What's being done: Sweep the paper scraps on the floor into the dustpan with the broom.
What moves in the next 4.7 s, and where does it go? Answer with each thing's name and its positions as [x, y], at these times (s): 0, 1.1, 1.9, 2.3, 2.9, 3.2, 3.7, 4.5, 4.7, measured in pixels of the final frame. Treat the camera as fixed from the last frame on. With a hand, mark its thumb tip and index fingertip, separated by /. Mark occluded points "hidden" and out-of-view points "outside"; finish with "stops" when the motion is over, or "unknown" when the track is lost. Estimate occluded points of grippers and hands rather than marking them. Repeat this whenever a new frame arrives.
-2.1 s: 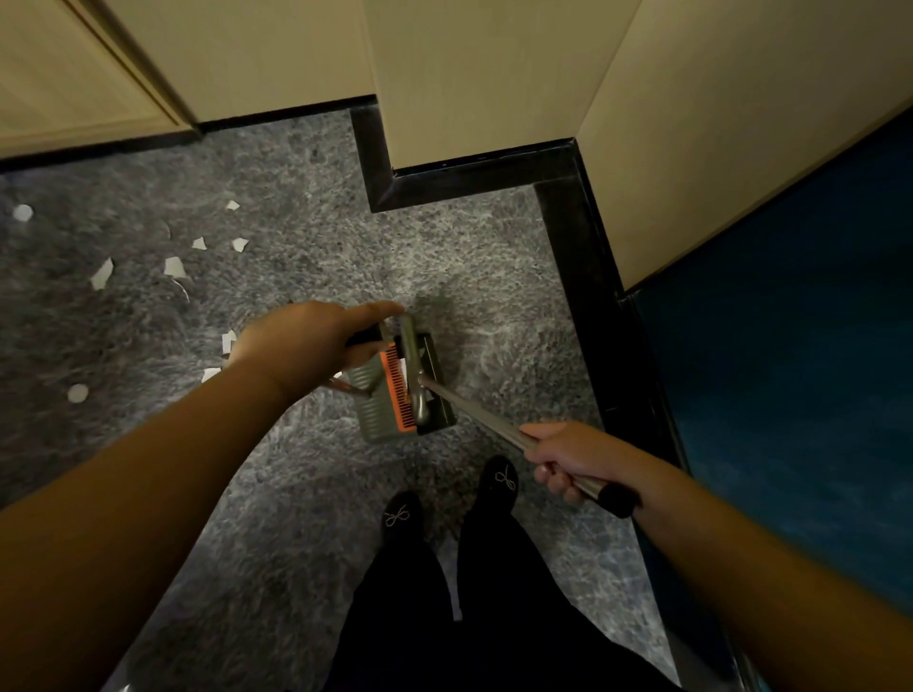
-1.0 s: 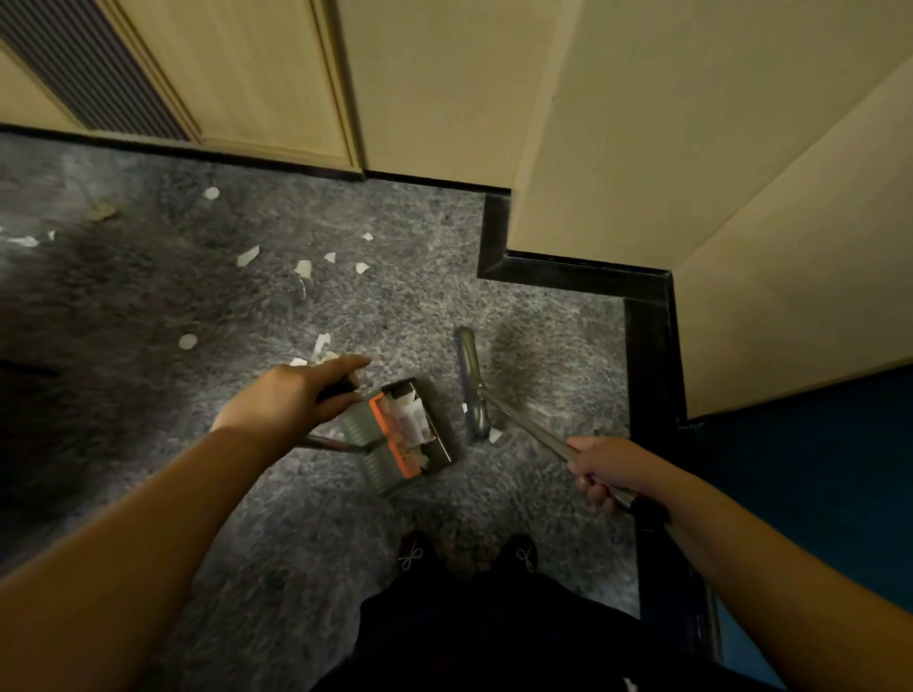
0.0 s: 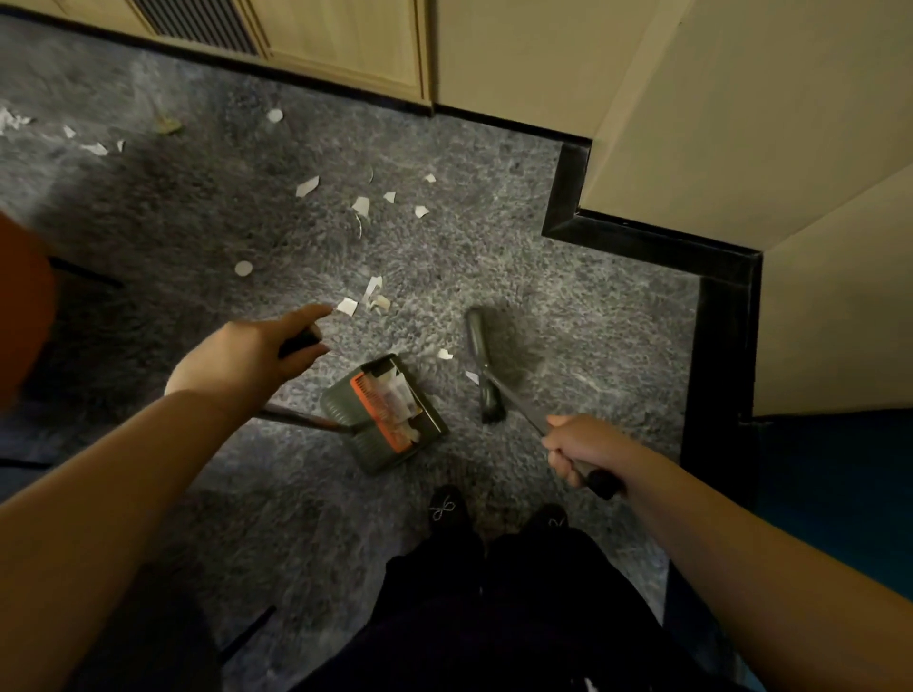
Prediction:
green long-handled dustpan with orange comb: [378, 415] [307, 334] [316, 323] [295, 380] [212, 325] [191, 291] [169, 270] [169, 343] [174, 363]
green broom with metal handle: [502, 388] [415, 300] [386, 300] [364, 294] [338, 216] [318, 178] [291, 197] [255, 317] [259, 319]
bunch of white paper scraps: [398, 399] [323, 315] [328, 304] [305, 353] [222, 303] [202, 269] [181, 250] [179, 325] [183, 341]
triangular white paper scrap: [472, 377] [400, 321] hidden hidden hidden hidden hidden hidden hidden
small white paper scrap: [445, 354] [376, 294] hidden hidden hidden hidden hidden hidden hidden
oblong white paper scrap: [374, 287] [374, 287] [374, 287] [374, 287] [336, 262] [291, 204] [275, 209] hidden hidden
left hand: [320, 350]/[325, 304] [265, 267]/[257, 227] [269, 303]/[258, 261] [203, 367]/[166, 332] [112, 282]/[82, 256] [102, 244]/[71, 219] [86, 234]/[58, 212] [115, 342]/[84, 307] [116, 361]/[79, 325]
right hand: [548, 441]/[551, 417] [474, 326]/[460, 326] [471, 290]/[451, 282] [446, 289]/[432, 276] [391, 203]/[385, 200] [371, 165]/[366, 165] [347, 185]/[337, 197] [324, 287]/[308, 295] [326, 283]/[310, 288]

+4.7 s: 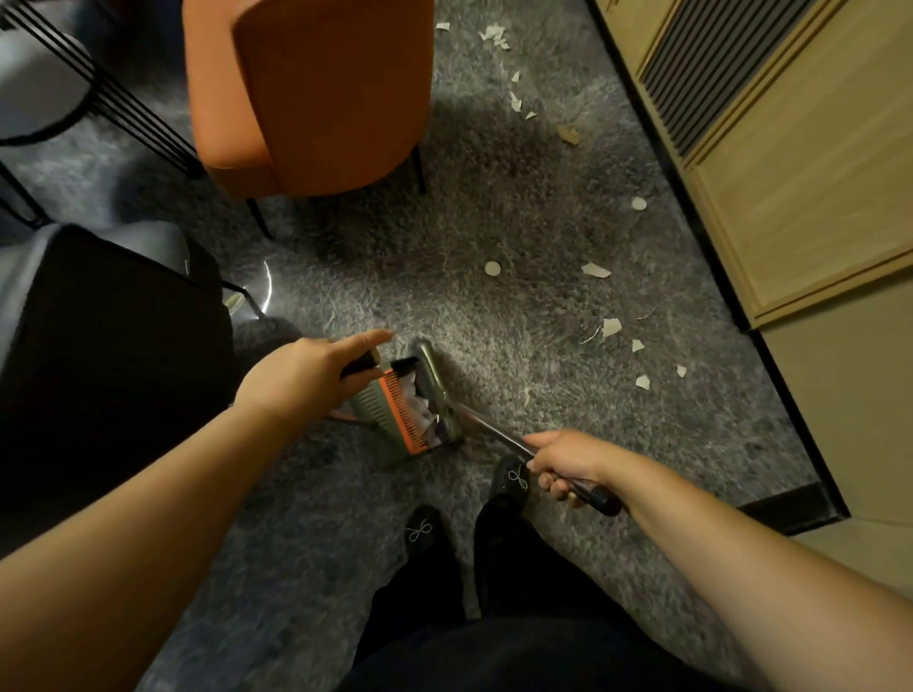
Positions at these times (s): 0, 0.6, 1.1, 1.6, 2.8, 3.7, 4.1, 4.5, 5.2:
green long-handled dustpan with orange comb: [395, 415] [378, 569] outside outside outside outside outside outside outside
green broom with metal handle: [468, 414] [449, 489] outside outside outside outside outside outside outside
bunch of white paper scraps: [417, 408] [394, 546] outside outside outside outside outside outside outside
left hand: [372, 374]/[385, 326] [284, 572]/[261, 502] outside outside unknown
right hand: [537, 465]/[521, 434] [540, 502]/[504, 492] outside/[310, 685] outside outside outside outside outside outside

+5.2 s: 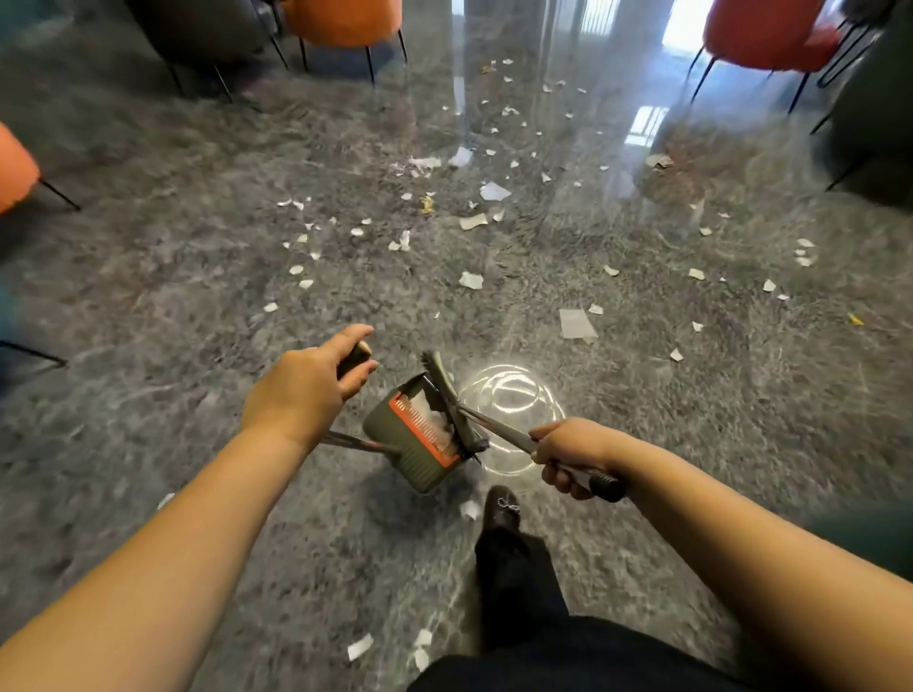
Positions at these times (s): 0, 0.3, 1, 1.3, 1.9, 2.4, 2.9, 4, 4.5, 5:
green long-handled dustpan with orange comb: [417, 435] [412, 259] [375, 89] [396, 48] outside outside outside outside outside outside
green broom with metal handle: [476, 417] [457, 261] [411, 106] [428, 68] [440, 4] outside outside outside outside outside
bunch of white paper scraps: [431, 418] [422, 248] [383, 84] [403, 44] outside outside outside outside outside outside
left hand: [371, 356]/[368, 321] [372, 207]/[369, 184] [358, 53]/[358, 42] [379, 22]/[379, 13] outside outside outside outside outside outside
right hand: [536, 445]/[518, 434] [502, 279]/[492, 283] [438, 121]/[428, 117] [448, 79]/[442, 84] [459, 13]/[453, 11] outside outside outside outside outside

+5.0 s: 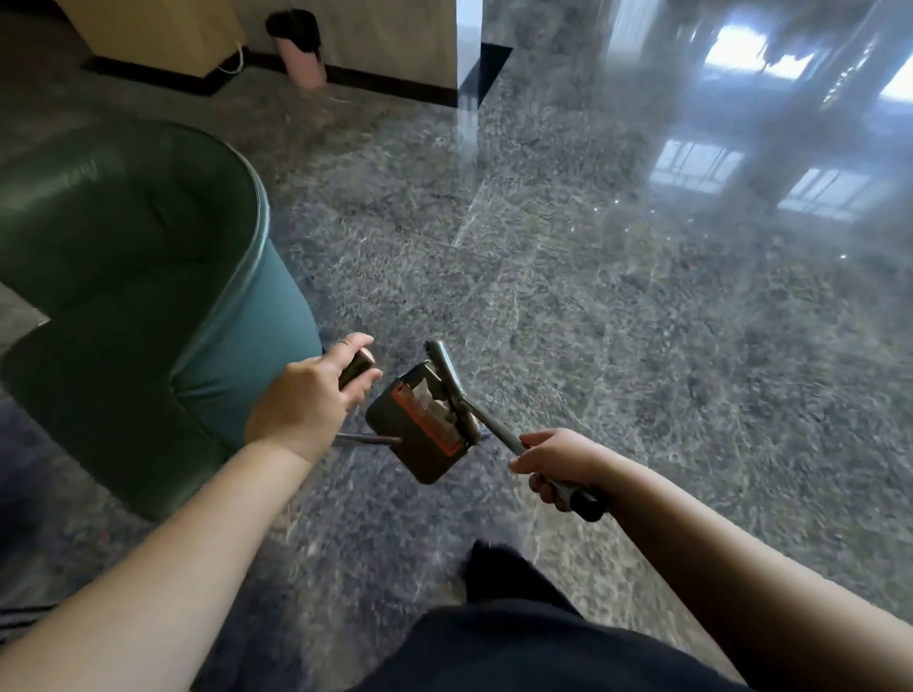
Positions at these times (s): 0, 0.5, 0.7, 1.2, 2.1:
green long-handled dustpan with orange comb: [419, 424] [355, 171] [332, 110] [301, 26] outside
green broom with metal handle: [478, 412] [400, 183] [374, 124] [334, 37] outside
bunch of white paper scraps: [434, 408] [365, 162] [341, 102] [307, 19] outside
left hand: [374, 360]/[369, 328] [325, 139]/[321, 121] [305, 82]/[300, 64] outside outside
right hand: [514, 456]/[517, 451] [427, 218]/[427, 213] [399, 154]/[398, 146] [354, 48]/[354, 46] outside

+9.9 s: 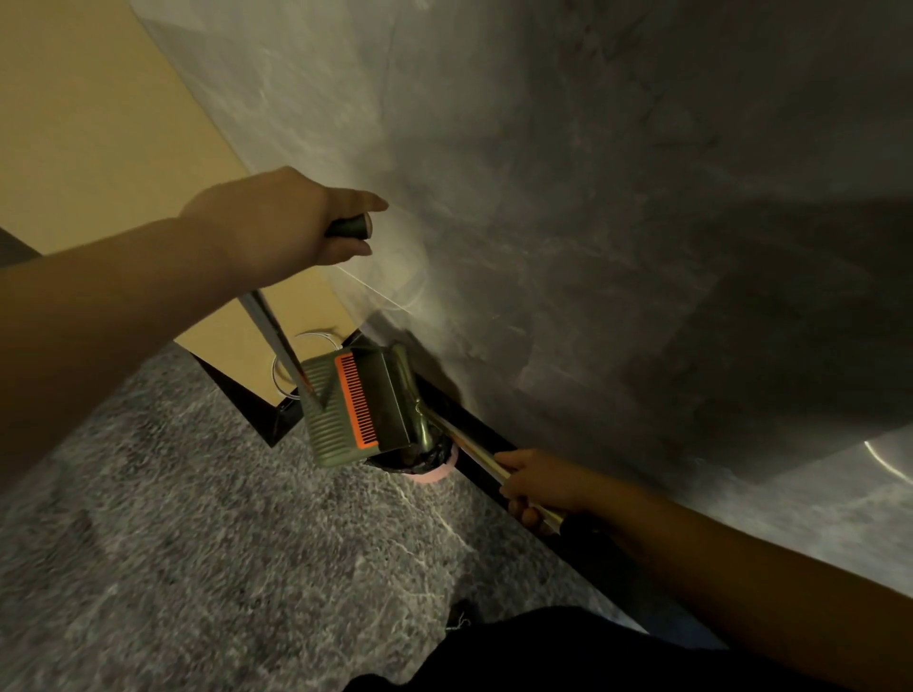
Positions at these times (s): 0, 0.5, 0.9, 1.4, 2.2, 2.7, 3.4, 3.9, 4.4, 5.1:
green long-handled dustpan with orange comb: [352, 404] [346, 406] [309, 466] outside outside outside hidden hidden hidden hidden
green broom with metal handle: [444, 427] [445, 417] [439, 439] [310, 616] outside outside hidden hidden hidden hidden
left hand: [362, 243]/[380, 192] [337, 245]/[354, 190] [264, 312]/[279, 244] [7, 628]/[22, 526] outside unknown
right hand: [507, 487]/[481, 471] [517, 483]/[488, 459] [516, 503]/[484, 486] outside/[386, 649] outside outside unknown

